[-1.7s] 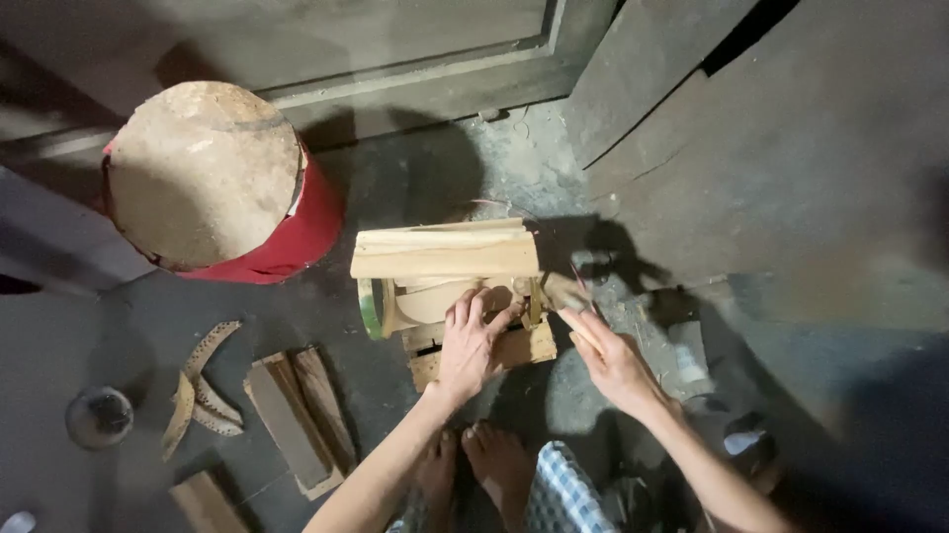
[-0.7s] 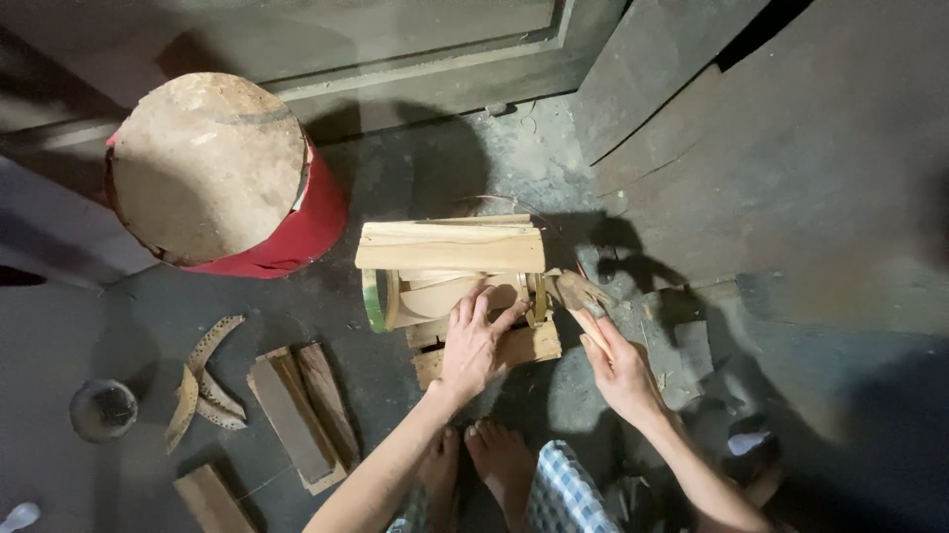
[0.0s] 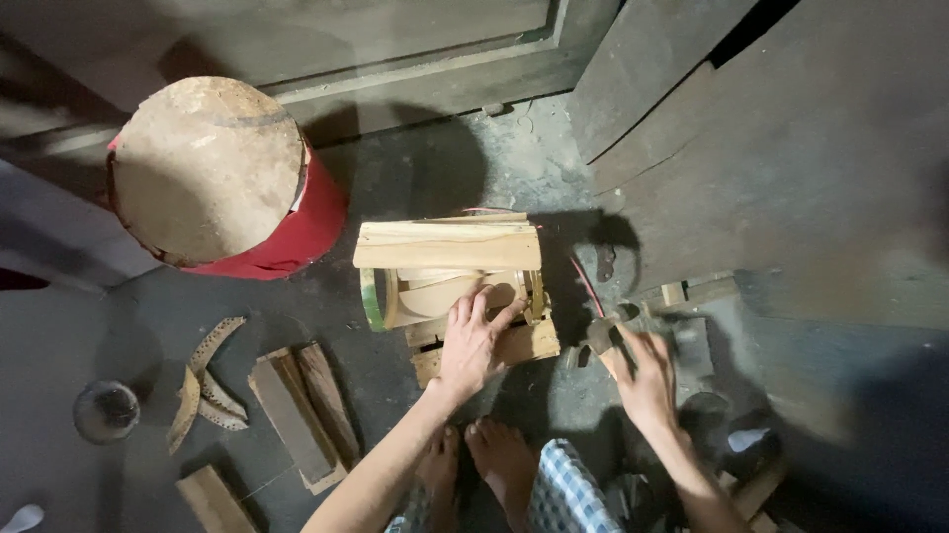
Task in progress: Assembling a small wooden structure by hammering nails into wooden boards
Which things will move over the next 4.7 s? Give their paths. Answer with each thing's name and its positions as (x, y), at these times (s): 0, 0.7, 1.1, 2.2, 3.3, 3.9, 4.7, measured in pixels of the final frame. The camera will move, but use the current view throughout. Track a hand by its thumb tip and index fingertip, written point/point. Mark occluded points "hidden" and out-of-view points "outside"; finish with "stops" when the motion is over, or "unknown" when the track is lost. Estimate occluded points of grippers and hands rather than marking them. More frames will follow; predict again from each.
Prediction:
left hand: (505, 365)/(521, 302) (509, 367)/(521, 299) (492, 382)/(507, 326) (384, 287)/(383, 279) (386, 285)/(386, 275) (394, 286)/(387, 278) (393, 294)/(396, 288)
right hand: (616, 353)/(615, 328) (519, 289)/(518, 286) (523, 291)/(523, 283) (515, 289)/(519, 281) (518, 283)/(525, 279) (518, 280)/(526, 279) (524, 293)/(526, 287)

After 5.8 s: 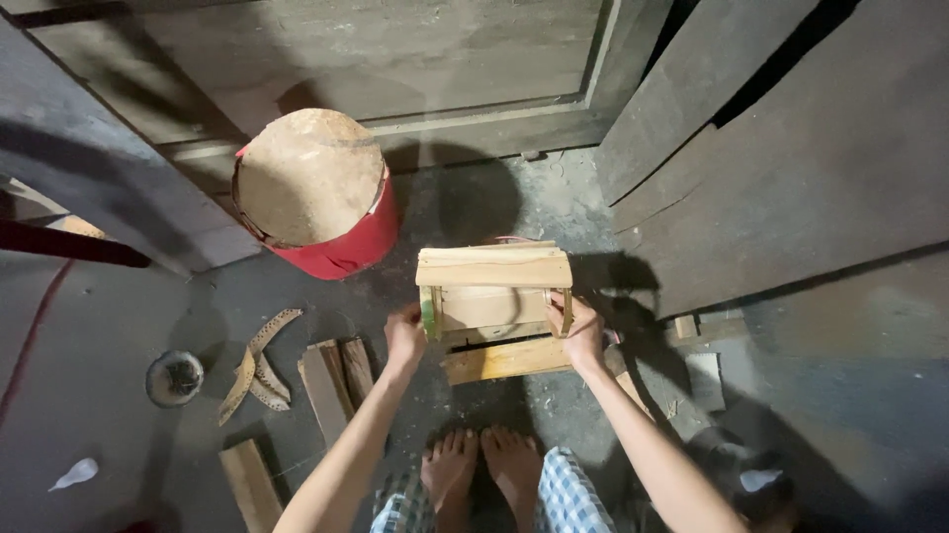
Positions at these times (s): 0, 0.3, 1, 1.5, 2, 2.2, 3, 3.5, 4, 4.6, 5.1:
left hand: (430, 314)/(431, 310) (434, 314)/(437, 308) (432, 312)/(433, 307) (433, 312)/(433, 305) (428, 364)/(426, 357) (496, 368)/(496, 366) (544, 336)/(547, 322) (550, 332)/(551, 328) (551, 333)/(551, 327) (532, 334)/(546, 318) (536, 345)/(549, 317)

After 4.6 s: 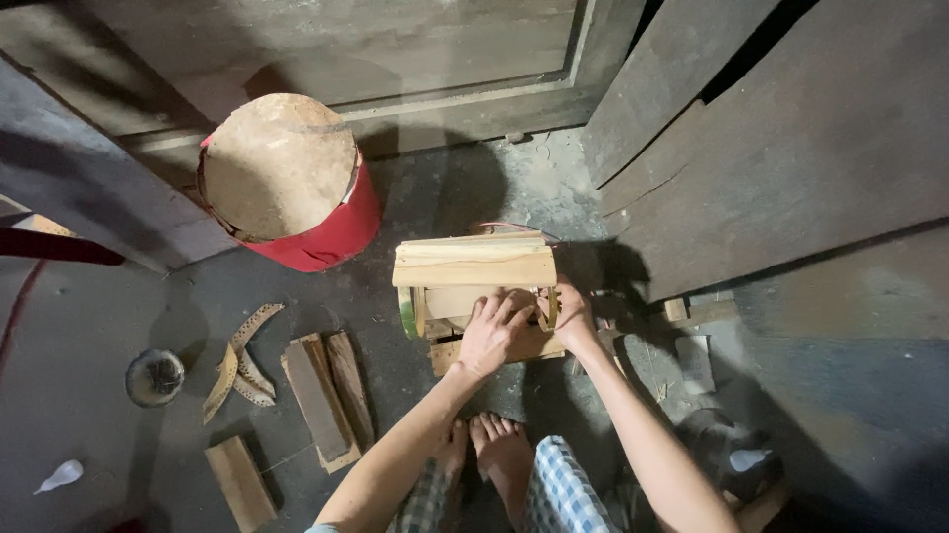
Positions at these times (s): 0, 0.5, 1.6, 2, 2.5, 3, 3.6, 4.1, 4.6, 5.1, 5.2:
claw hammer: (617, 366) (617, 366) (616, 369) (640, 361) (578, 320) (579, 318) (585, 319) (587, 326) (586, 326) (596, 320) (589, 328)
left hand: (520, 323)/(533, 306) (524, 333)/(536, 305) (520, 331)/(535, 302) (524, 335)/(535, 303) (517, 333)/(533, 305) (517, 331)/(533, 306) (521, 330)/(534, 304) (523, 333)/(535, 307) (523, 330)/(535, 306) (529, 344)/(534, 305) (531, 352)/(532, 305)
right hand: (539, 301)/(543, 295) (536, 298)/(543, 291) (609, 392)/(624, 369) (633, 370)/(637, 360) (568, 325)/(565, 307) (572, 326)/(569, 307) (574, 325)/(572, 304) (574, 326)/(571, 310) (574, 325)/(572, 308) (579, 319)/(575, 302) (578, 329)/(576, 311)

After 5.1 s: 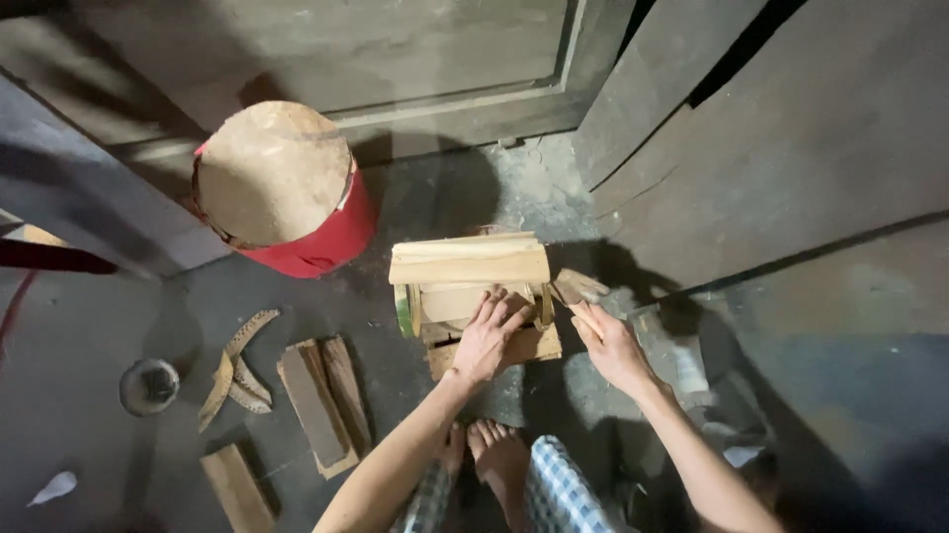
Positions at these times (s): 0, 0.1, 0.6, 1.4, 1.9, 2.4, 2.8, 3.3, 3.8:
claw hammer: (590, 320) (584, 328) (592, 317) (576, 342) (566, 346) (563, 339) (563, 338) stops
right hand: (573, 319)/(570, 303) (573, 329)/(571, 311) (578, 323)/(578, 304) (575, 321)/(556, 336) stops

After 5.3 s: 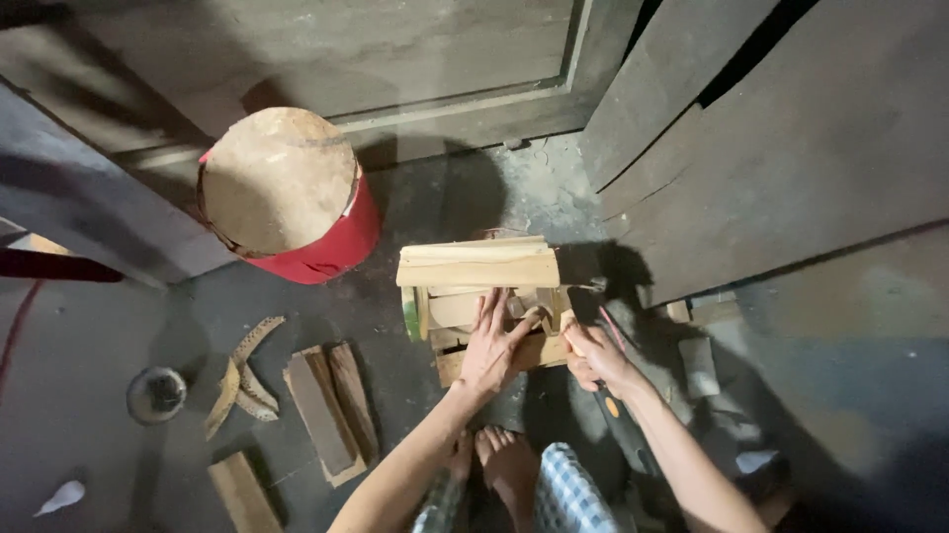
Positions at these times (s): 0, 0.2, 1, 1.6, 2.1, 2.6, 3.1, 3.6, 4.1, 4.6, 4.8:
claw hammer: (575, 338) (576, 331) (576, 333) (604, 333) (641, 438) (616, 413) stops
left hand: (524, 348)/(540, 313) (522, 346)/(538, 313) (516, 350)/(540, 313) (521, 349)/(541, 313) (528, 341)/(540, 310) (518, 360)/(536, 312) (473, 404)/(468, 403) (407, 304)/(415, 300) (433, 304)/(428, 310) (422, 304)/(421, 296) (428, 300)/(422, 299)
right hand: (570, 322)/(567, 350) (570, 320)/(568, 349) (570, 319)/(567, 348) (601, 321)/(593, 354) (641, 439)/(655, 471) (530, 304)/(543, 293) (537, 311)/(547, 300) (536, 309)/(547, 300) (536, 307)/(546, 297) (544, 309)/(548, 298) (548, 306)/(553, 293)

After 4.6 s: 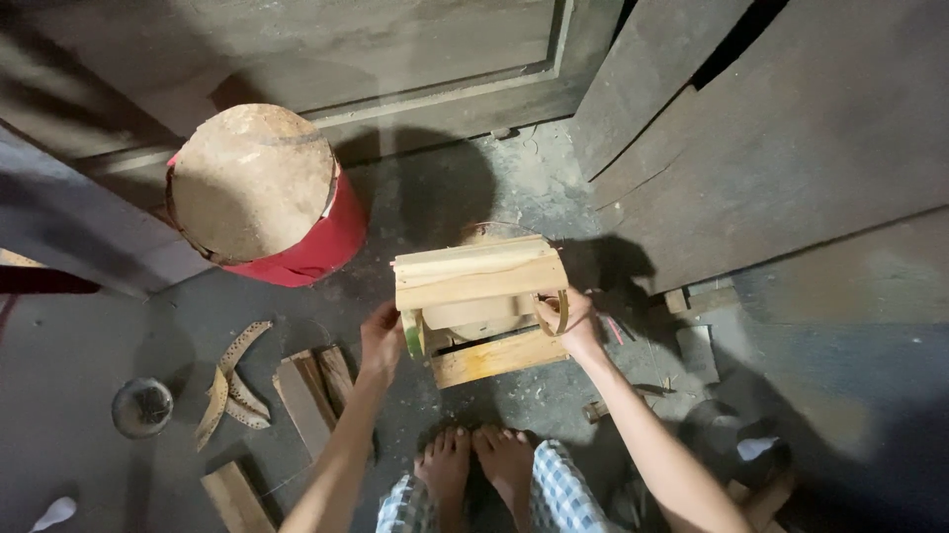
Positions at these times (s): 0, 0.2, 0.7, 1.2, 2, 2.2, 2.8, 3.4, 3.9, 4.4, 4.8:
left hand: (412, 309)/(410, 300) (418, 305)/(412, 303) (420, 307)/(414, 308) (418, 308)/(414, 305) (419, 312)/(413, 311) (422, 314)/(417, 312) (427, 321)/(424, 326) (423, 317)/(421, 320) (433, 313)/(431, 315) stops
right hand: (538, 307)/(542, 296) (542, 305)/(547, 290) (548, 299)/(553, 288) (537, 305)/(546, 294) (532, 307)/(537, 280) (536, 306)/(539, 283) (539, 309)/(545, 295) (541, 307)/(545, 296) (550, 304)/(553, 293) (549, 300)/(552, 288) (554, 294)/(555, 280)

